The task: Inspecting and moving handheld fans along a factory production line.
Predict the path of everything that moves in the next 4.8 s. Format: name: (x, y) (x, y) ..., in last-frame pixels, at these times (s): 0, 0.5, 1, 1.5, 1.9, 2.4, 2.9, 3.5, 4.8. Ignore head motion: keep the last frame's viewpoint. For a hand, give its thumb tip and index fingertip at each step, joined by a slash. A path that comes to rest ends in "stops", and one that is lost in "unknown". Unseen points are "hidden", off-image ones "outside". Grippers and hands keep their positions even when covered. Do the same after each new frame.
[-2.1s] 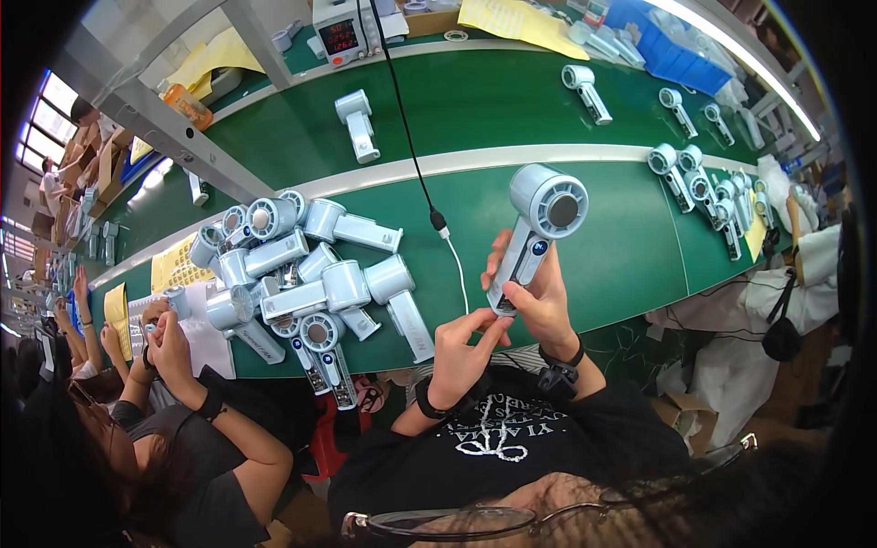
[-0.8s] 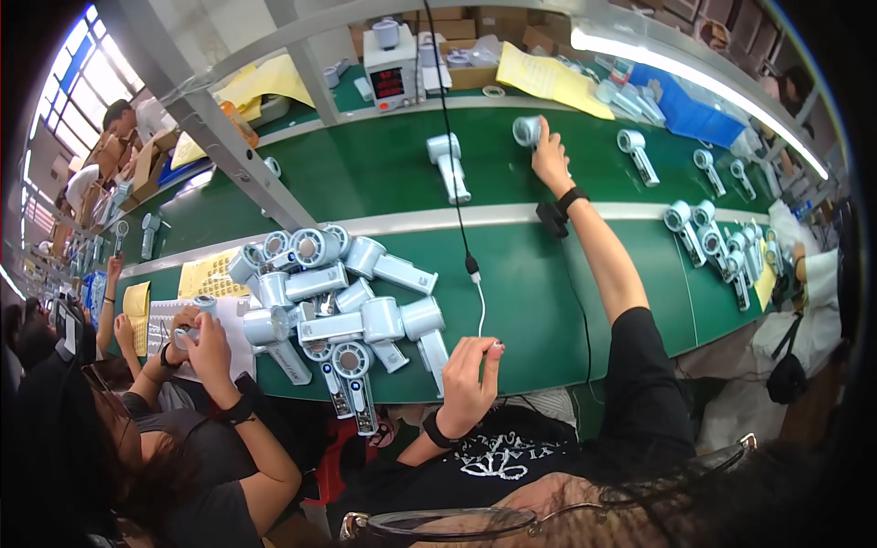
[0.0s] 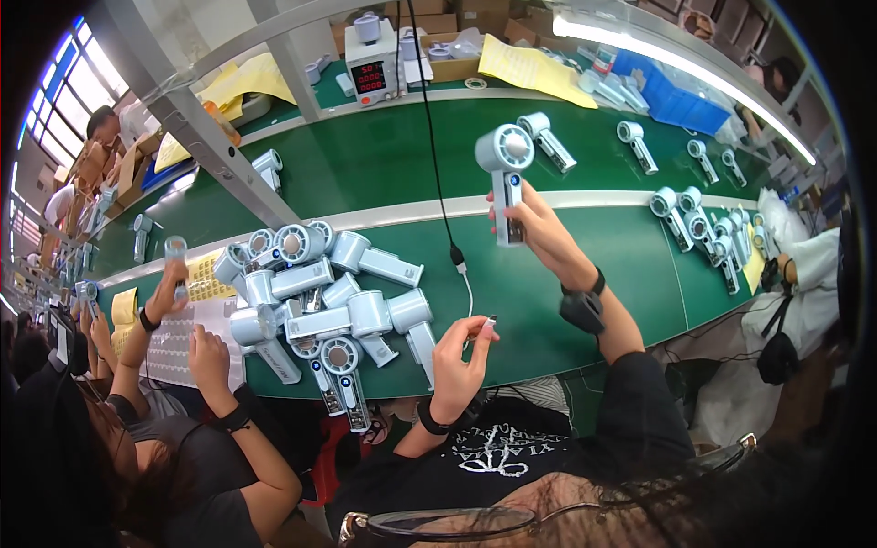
light blue handheld fan: (506, 178) (544, 253) (556, 259) (554, 263) (542, 267) (543, 266) (595, 165) (585, 149) (585, 149)
light blue handheld fan: (269, 169) (269, 169) (269, 169) (269, 169) (269, 169) (269, 169) (269, 169) (269, 169) (536, 251)
left hand: (487, 327)/(487, 323) (517, 330)/(514, 324) (505, 336)/(502, 333) (509, 342)/(503, 331) (507, 349)/(502, 340) (507, 349)/(502, 339) (488, 341)/(483, 335) (473, 331)/(467, 326) (522, 336)/(522, 331)
right hand: (502, 212)/(496, 188) (544, 279)/(509, 256) (513, 302)/(524, 257) (510, 314)/(527, 260) (504, 321)/(517, 266) (506, 314)/(544, 249) (572, 158)/(650, 154) (408, 152)/(426, 128) (549, 280)/(519, 250)

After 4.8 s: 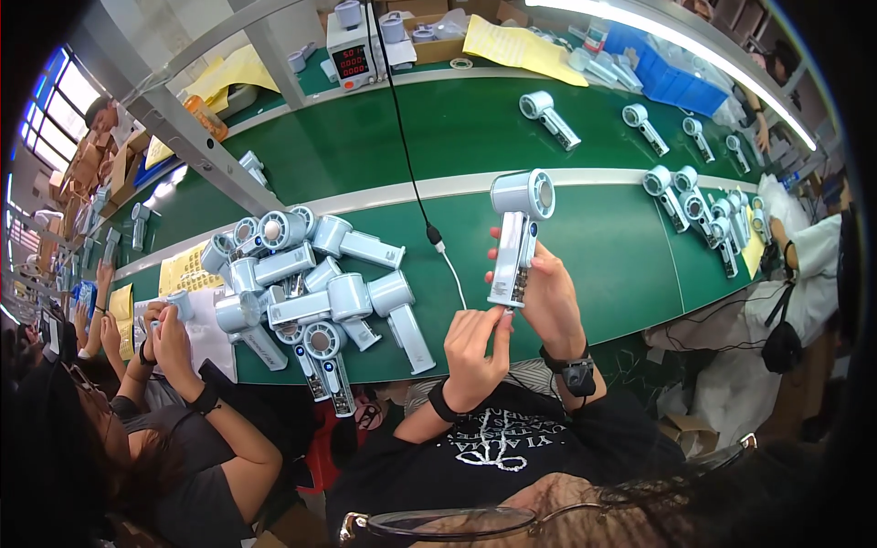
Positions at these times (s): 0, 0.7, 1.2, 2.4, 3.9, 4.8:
light blue handheld fan: (518, 230) (525, 234) hidden (577, 145) (563, 119) (563, 119)
light blue handheld fan: (254, 169) (254, 169) (254, 169) (254, 169) (492, 187) (520, 244)
white charging cable: (456, 281) (453, 280) (454, 280) (446, 282) (437, 286) (439, 287)
left hand: (505, 318)/(505, 313) (486, 318)/(485, 316) (486, 322)/(480, 313) (470, 331)/(463, 327) (488, 320)/(486, 312) (488, 321)/(484, 317)
right hand: (531, 260)/(502, 229) (487, 284)/(512, 232) unknown

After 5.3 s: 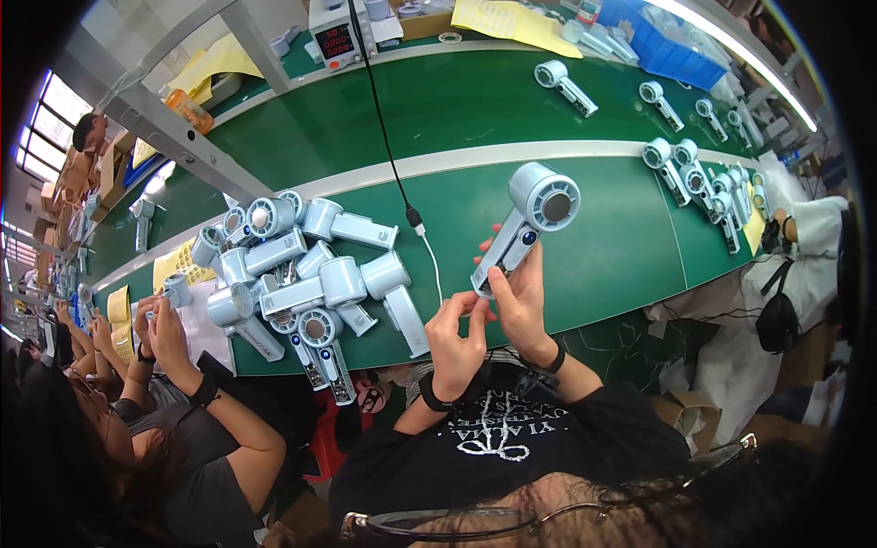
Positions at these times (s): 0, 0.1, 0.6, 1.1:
right hand: (490, 269)/(510, 223) (491, 271)/(512, 223) (488, 282)/(511, 223) (489, 272)/(544, 206)

